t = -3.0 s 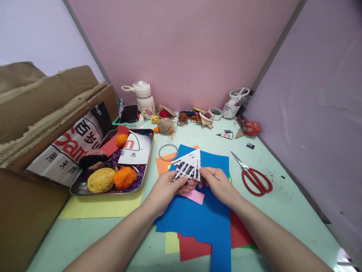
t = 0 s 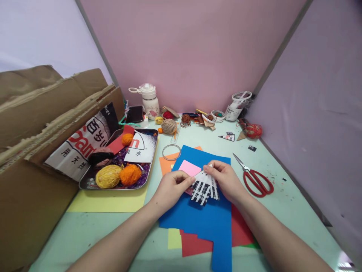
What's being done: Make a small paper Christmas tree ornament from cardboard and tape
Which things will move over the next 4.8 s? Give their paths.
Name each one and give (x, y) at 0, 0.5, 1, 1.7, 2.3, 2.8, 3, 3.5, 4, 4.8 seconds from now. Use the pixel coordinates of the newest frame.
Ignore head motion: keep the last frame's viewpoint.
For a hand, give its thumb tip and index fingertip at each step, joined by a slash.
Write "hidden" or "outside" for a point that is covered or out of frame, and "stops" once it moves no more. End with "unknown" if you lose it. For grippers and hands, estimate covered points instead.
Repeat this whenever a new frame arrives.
black-and-white cardboard tree ornament: (204, 186) (205, 185) (206, 178) (198, 189) (199, 193) (194, 192) (194, 193) (194, 190) (196, 190) (191, 171)
left hand: (197, 178)/(193, 185) (195, 178)/(187, 187) (192, 173)/(193, 179) (196, 180)/(196, 184) (197, 186)/(198, 187) (193, 183)/(199, 172) (193, 183)/(197, 172) (193, 182)/(199, 172) (195, 182)/(201, 169) (186, 168)/(186, 162)
right hand: (204, 166)/(209, 173) (206, 165)/(210, 172) (210, 160)/(213, 168) (201, 174)/(199, 170) (204, 168)/(200, 175) (201, 175)/(197, 173) (201, 176)/(198, 174) (201, 175)/(196, 172) (203, 176)/(197, 172) (205, 166)/(205, 164)

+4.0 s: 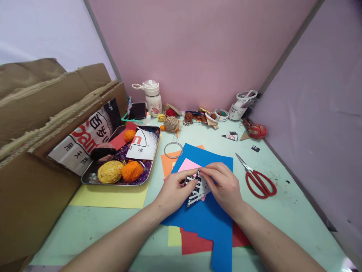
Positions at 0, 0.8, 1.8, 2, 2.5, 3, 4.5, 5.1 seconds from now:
black-and-white cardboard tree ornament: (197, 188) (193, 169) (196, 159) (197, 158) (189, 171) (197, 191) (197, 191) (198, 185)
left hand: (197, 181)/(203, 168) (188, 166)/(188, 161) (194, 170)/(200, 174) (195, 171)/(200, 175) (187, 166)/(191, 161) (198, 179)/(202, 175) (200, 180)/(205, 171) (198, 176)/(200, 172)
right hand: (205, 174)/(199, 171) (207, 165)/(207, 163) (208, 164)/(206, 170) (206, 165)/(206, 168) (204, 172)/(197, 170) (204, 173)/(201, 172) (203, 176)/(198, 175) (202, 174)/(202, 171)

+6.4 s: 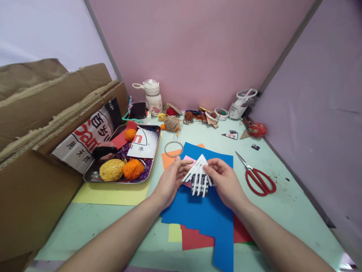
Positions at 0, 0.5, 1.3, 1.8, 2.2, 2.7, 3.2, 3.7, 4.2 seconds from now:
black-and-white cardboard tree ornament: (199, 175) (192, 159) (188, 164) (195, 177) (195, 180) (195, 182) (195, 181) (196, 181) (198, 182)
left hand: (183, 158)/(195, 166) (190, 164)/(194, 164) (187, 161)/(192, 160) (198, 174)/(200, 176) (198, 176)/(202, 177) (197, 176)/(201, 180) (197, 176)/(202, 178) (198, 177)/(200, 183) (198, 177)/(202, 185)
right hand: (204, 166)/(206, 166) (207, 162)/(206, 162) (206, 165)/(201, 163) (206, 171)/(202, 160) (205, 171)/(199, 161) (205, 171)/(199, 163) (204, 171)/(201, 165) (206, 170)/(203, 168) (207, 170)/(207, 170)

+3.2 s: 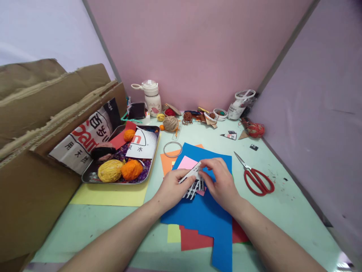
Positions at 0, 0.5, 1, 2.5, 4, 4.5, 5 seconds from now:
black-and-white cardboard tree ornament: (193, 181) (195, 181) (196, 183) (202, 174) (195, 192) (196, 193) (194, 182)
left hand: (196, 176)/(200, 178) (197, 177)/(199, 183) (197, 177)/(200, 185) (192, 168)/(193, 175) (193, 179)/(199, 181) (193, 178)/(199, 183) (191, 171)/(191, 173)
right hand: (203, 171)/(199, 166) (205, 170)/(202, 168) (206, 170)/(205, 170) (211, 158)/(209, 157) (200, 174)/(197, 168) (199, 175)/(196, 172) (199, 172)/(201, 164)

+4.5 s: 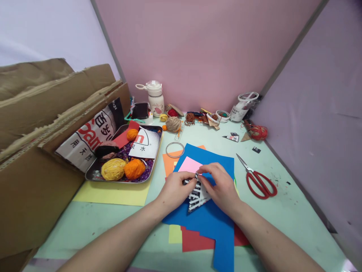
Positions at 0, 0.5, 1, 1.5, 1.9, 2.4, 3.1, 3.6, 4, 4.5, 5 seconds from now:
black-and-white cardboard tree ornament: (198, 193) (196, 183) (198, 180) (197, 183) (197, 185) (197, 187) (198, 186) (199, 165) (201, 163) (203, 165) (205, 167)
left hand: (195, 179)/(201, 184) (194, 172)/(194, 174) (187, 161)/(194, 170) (197, 175)/(200, 171) (197, 181)/(204, 170) (197, 181)/(204, 170) (199, 181)/(204, 170) (192, 176)/(204, 167) (191, 175)/(204, 168) (192, 177)/(205, 169) (194, 179)/(206, 169)
right hand: (202, 176)/(199, 173) (202, 173)/(204, 165) (205, 169)/(208, 163) (208, 170)/(208, 164) (208, 172)/(206, 169) (208, 174)/(204, 170) (208, 174)/(206, 170) (207, 170)/(205, 172) (205, 173)/(202, 178) stops

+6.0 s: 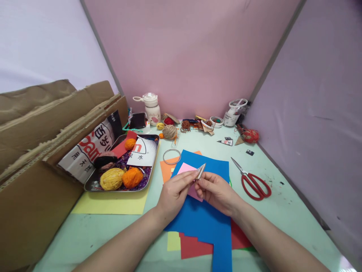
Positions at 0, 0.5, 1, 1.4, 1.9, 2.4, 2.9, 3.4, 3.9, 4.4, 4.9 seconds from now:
black-and-white cardboard tree ornament: (200, 172) (191, 170) (191, 178) (192, 187) (192, 193) (194, 193) (194, 192) (194, 192) (190, 184) (185, 181) (177, 175)
left hand: (191, 184)/(201, 174) (186, 170)/(185, 165) (182, 168)/(183, 172) (183, 168)/(196, 177) (192, 178)/(202, 179) (196, 180)/(201, 176) (195, 181)/(201, 176) (197, 180)/(202, 176) (188, 170)/(197, 171) (182, 167)/(194, 167) (174, 161)/(185, 158)
right hand: (198, 179)/(197, 182) (203, 169)/(204, 167) (201, 174)/(201, 176) (199, 177)/(198, 180) (199, 178)/(196, 174) (201, 178)/(197, 172) (201, 178)/(198, 176) (202, 177)/(200, 175) (204, 174)/(204, 177) (202, 178)/(199, 175) (199, 182)/(197, 180)

